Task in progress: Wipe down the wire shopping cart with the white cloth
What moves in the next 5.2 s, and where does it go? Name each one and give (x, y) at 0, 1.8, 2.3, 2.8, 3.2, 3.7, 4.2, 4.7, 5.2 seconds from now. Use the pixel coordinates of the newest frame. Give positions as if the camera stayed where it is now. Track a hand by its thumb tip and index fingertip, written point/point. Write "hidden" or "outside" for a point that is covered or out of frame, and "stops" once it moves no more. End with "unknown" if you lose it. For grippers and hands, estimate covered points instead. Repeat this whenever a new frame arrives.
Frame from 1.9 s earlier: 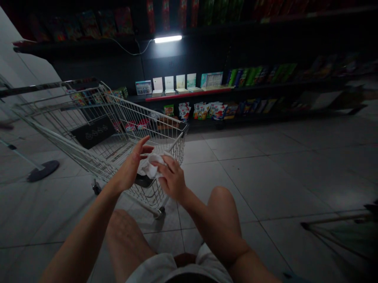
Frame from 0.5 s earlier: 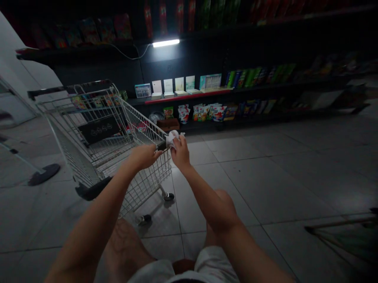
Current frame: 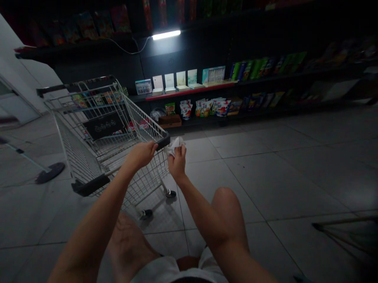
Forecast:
wire shopping cart: (110, 148) (99, 152) (92, 156) (97, 158) (96, 159) (95, 160) (98, 157) (103, 157) (111, 155)
white cloth: (176, 145) hidden (141, 156) (156, 185) (155, 183) (160, 193) (152, 160) (156, 155) (162, 174)
left hand: (157, 146)/(153, 151) (145, 165)/(140, 163) (150, 177)/(137, 170) (148, 176)/(144, 172) (150, 165)/(143, 174) (152, 168)/(142, 173) (152, 173)/(142, 172) (156, 176)/(147, 175) (154, 185)/(144, 184)

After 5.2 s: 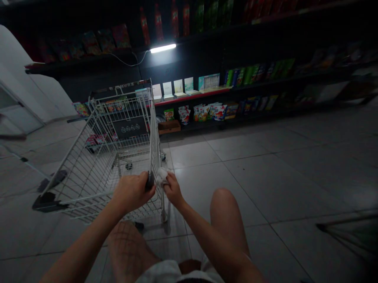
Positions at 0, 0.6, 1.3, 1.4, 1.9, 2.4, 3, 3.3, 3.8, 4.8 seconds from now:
wire shopping cart: (115, 157) (134, 147) (148, 142) (150, 142) (153, 143) (153, 144) (146, 142) (145, 144) (146, 146) (149, 147)
white cloth: (162, 175) (165, 178) (169, 156) (163, 154) (149, 152) (166, 135) (144, 179) (137, 175) (146, 170) (155, 163)
left hand: (154, 185)/(145, 184) (143, 186)/(135, 185) (139, 182)/(130, 182) (139, 182)/(130, 183) (137, 183)/(127, 186) (132, 186)/(122, 190) (126, 191)/(117, 195) (123, 195)/(114, 199) (114, 196)/(104, 201) (135, 176)/(129, 180)
right hand: (165, 183)/(159, 174) (167, 183)/(163, 175) (165, 168)/(162, 159) (160, 166)/(158, 156) (151, 162)/(143, 156) (166, 147)/(160, 142) (137, 181)/(135, 184) (139, 180)/(135, 187) (142, 170)/(140, 172) (150, 163)/(152, 164)

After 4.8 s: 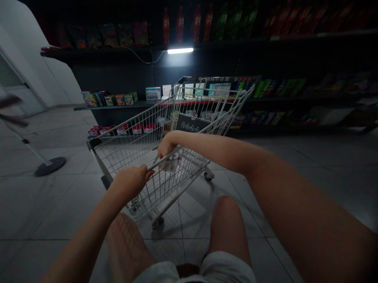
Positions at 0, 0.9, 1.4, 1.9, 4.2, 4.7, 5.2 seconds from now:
wire shopping cart: (167, 145) (164, 148) (164, 146) (168, 144) hidden hidden (154, 146)
white cloth: (169, 162) (170, 137) (223, 111) (202, 133) (189, 160) (199, 155) (220, 124)
left hand: (150, 173)/(142, 176) (153, 159)/(144, 161) (156, 156)/(148, 161) (154, 157)/(144, 163) unknown
right hand: (164, 162)/(166, 162) (177, 142)/(170, 138) (217, 123)/(215, 112) (195, 149)/(194, 138) (187, 165)/(184, 166) (196, 158)/(192, 155) (217, 136)/(211, 131)

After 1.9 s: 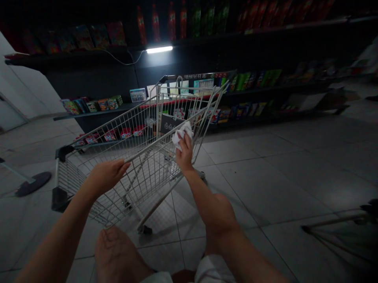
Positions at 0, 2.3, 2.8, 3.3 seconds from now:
wire shopping cart: (145, 149) hidden hidden (134, 152)
white cloth: (182, 134) (175, 162) (183, 156) (197, 123)
right hand: (178, 151)/(175, 140) (174, 168)/(171, 169) (181, 160)/(177, 157) (196, 135)/(190, 131)

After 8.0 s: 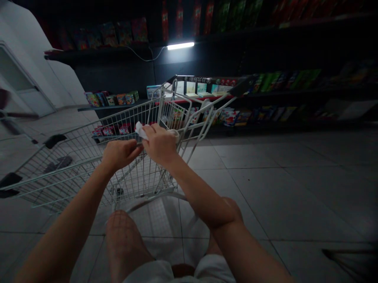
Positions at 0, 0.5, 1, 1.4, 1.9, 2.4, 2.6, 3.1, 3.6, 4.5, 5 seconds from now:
wire shopping cart: (136, 153) (134, 155) (132, 155) (128, 155) (120, 159) (117, 159) (116, 159) (116, 158) (117, 158) (115, 158) (119, 158)
white cloth: (143, 130) (182, 134) (150, 142) (129, 155) (140, 169) (144, 169) (143, 163) (143, 160) (146, 167) (155, 164) (163, 165)
left hand: (141, 148)/(131, 154) (143, 149)/(135, 152) (115, 158)/(104, 167) (117, 161)/(109, 166) (122, 165)/(109, 171) stops
right hand: (143, 139)/(142, 133) (144, 133)/(154, 136) (136, 131)/(142, 133) (125, 156)/(123, 164) (118, 140)/(126, 141) (121, 171)/(131, 170) (122, 164)/(132, 165) (125, 165)/(134, 163) (133, 168)/(140, 168) (134, 161)/(143, 161) (149, 159)/(157, 157)

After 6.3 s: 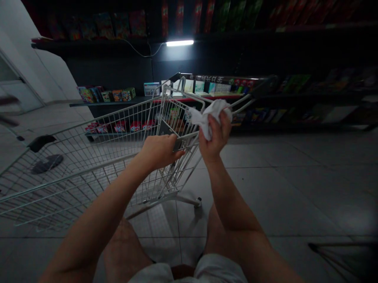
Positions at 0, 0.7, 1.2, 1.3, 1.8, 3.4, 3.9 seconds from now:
wire shopping cart: (133, 153) (139, 151) (139, 154) (139, 156) (140, 155) (144, 149) (142, 152)
white cloth: (210, 116) (245, 98) (214, 145) (228, 144) (202, 152) (184, 180) (173, 204)
left hand: (183, 151)/(173, 144) (193, 144)/(187, 136) (186, 147)/(181, 143) (186, 149)/(181, 144) (188, 150)/(181, 145) (177, 157)/(170, 152) (168, 162)/(162, 157)
right hand: (198, 131)/(199, 119) (234, 113)/(242, 100) (207, 158)/(199, 151) (227, 158)/(223, 149) (198, 161)/(196, 152) (221, 210)/(217, 208) (208, 234)/(199, 222)

